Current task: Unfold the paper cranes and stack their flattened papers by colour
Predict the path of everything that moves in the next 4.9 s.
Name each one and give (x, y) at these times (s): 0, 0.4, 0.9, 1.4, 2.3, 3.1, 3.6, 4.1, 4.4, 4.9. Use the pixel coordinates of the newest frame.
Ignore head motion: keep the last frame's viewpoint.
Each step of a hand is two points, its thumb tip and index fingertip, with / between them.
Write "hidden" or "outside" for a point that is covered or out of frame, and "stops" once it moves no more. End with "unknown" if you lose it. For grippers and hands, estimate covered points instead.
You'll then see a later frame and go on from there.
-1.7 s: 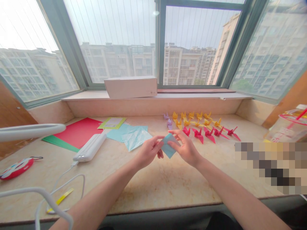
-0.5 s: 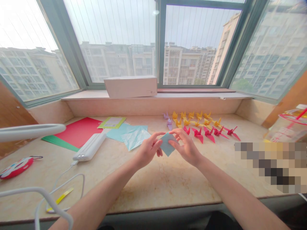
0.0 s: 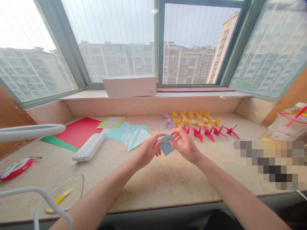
light blue folded origami paper: (167, 145) (167, 146) (171, 146) (169, 144) (168, 143) (157, 137) (163, 142) (167, 149) (165, 138) (164, 138)
left hand: (163, 142)/(166, 137) (163, 142)/(167, 137) (163, 141)/(167, 143) (163, 140)/(162, 135) (167, 144)/(167, 153) (162, 137)/(163, 149) (165, 140)/(162, 155) (169, 148)/(160, 164) (165, 139)/(165, 142) (161, 135)/(159, 148)
right hand: (170, 141)/(171, 136) (169, 144)/(167, 141) (173, 142)/(170, 144) (170, 142)/(166, 141) (167, 140)/(169, 134) (160, 151)/(160, 133) (166, 140)/(165, 144) (167, 141)/(167, 145) (171, 137)/(169, 137) (168, 140)/(168, 136)

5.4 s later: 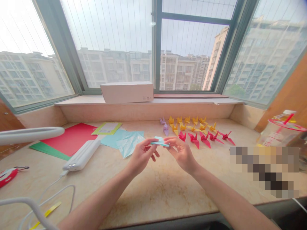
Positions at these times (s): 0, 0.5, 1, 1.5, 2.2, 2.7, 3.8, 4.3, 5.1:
light blue folded origami paper: (160, 142) (161, 139) (161, 141) (159, 140) (160, 141) (165, 150) (164, 148) (165, 148) (160, 145)
left hand: (159, 145)/(160, 142) (161, 149)/(162, 147) (163, 149)/(157, 134) (159, 145)/(159, 146) (158, 145)/(159, 143) (161, 148)/(164, 146) (159, 145)/(161, 143) (162, 147)/(163, 157) (161, 146)/(161, 156)
right hand: (166, 147)/(165, 145) (169, 143)/(167, 144) (166, 145)/(170, 149) (167, 143)/(165, 137) (167, 146)/(164, 142) (165, 148)/(165, 145) (166, 145)/(165, 139) (166, 146)/(166, 137) (164, 148)/(164, 147)

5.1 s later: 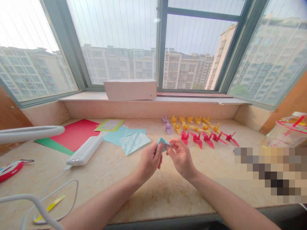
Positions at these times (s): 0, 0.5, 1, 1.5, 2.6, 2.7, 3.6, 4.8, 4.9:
light blue folded origami paper: (163, 144) (160, 146) (162, 145) (163, 151) (167, 140) (166, 140) (165, 142) (164, 138) (163, 138)
left hand: (164, 144)/(164, 154) (159, 142)/(162, 154) (163, 145)/(164, 151) (160, 141)/(160, 149) (167, 147)/(169, 142) (167, 146)/(168, 141) (163, 145)/(165, 142) (161, 143)/(160, 136) (161, 143)/(160, 136)
right hand: (167, 147)/(167, 146) (166, 150)/(160, 145) (167, 146)/(170, 136) (167, 145)/(168, 143) (173, 138)/(170, 137) (172, 139)/(171, 134) (171, 142)/(169, 138) (170, 144)/(169, 136) (170, 146)/(168, 143)

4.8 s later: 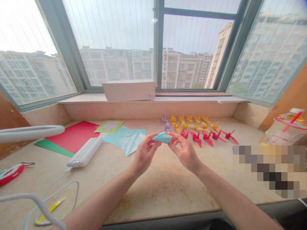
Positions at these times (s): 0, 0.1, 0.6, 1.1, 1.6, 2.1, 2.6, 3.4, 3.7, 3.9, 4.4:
light blue folded origami paper: (163, 137) (162, 137) (164, 140) (165, 143) (165, 148) (166, 144) (166, 144) (164, 139) stops
left hand: (160, 142)/(159, 136) (160, 142)/(160, 136) (162, 145)/(165, 140) (164, 147)/(165, 142) (162, 146)/(162, 145) (165, 147)/(164, 143) (164, 146)/(162, 141) (160, 141)/(157, 138) (161, 143)/(159, 135) (161, 145)/(161, 134) (164, 147)/(165, 139)
right hand: (169, 143)/(168, 135) (169, 145)/(167, 142) (165, 150)/(163, 147) (169, 144)/(166, 144) (168, 145)/(165, 143) (169, 142)/(166, 140) (168, 142)/(165, 139) (169, 143)/(168, 137) (170, 142)/(169, 137) (171, 141)/(173, 137) (168, 147)/(166, 136)

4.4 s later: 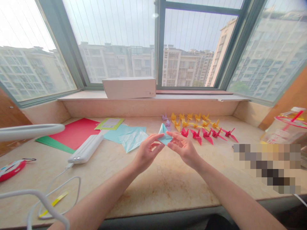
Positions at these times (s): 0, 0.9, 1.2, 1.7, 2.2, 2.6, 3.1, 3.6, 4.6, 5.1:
light blue folded origami paper: (164, 135) (164, 136) (164, 137) (163, 139) (163, 138) (160, 139) (158, 137) (161, 136) (161, 146) (164, 150)
left hand: (165, 144)/(166, 136) (164, 141)/(164, 138) (162, 140)/(161, 135) (162, 139)/(161, 134) (158, 136)/(157, 128) (156, 137)/(157, 134) (154, 141)/(157, 131) (163, 141)/(160, 132) (160, 145)/(161, 132) (169, 149)/(167, 140)
right hand: (168, 144)/(166, 134) (166, 142)/(166, 137) (167, 142)/(168, 133) (169, 140)/(169, 136) (170, 138)/(171, 137) (165, 149)/(162, 141) (168, 145)/(163, 142) (165, 144)/(165, 145) (167, 148)/(161, 139) (168, 145)/(163, 141)

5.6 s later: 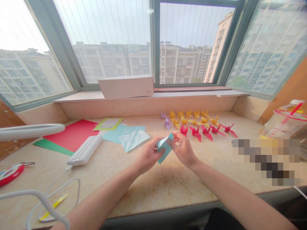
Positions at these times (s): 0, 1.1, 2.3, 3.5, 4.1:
light blue folded origami paper: (165, 147) (164, 145) (164, 141) (163, 141) (167, 142)
left hand: (166, 150)/(168, 140) (166, 144)/(169, 145) (160, 139)/(161, 145) (158, 137)/(157, 148) (159, 138)/(162, 147)
right hand: (167, 139)/(168, 138) (172, 135)/(170, 134) (172, 132)/(169, 132) (170, 136)/(168, 135) (168, 139)/(165, 142)

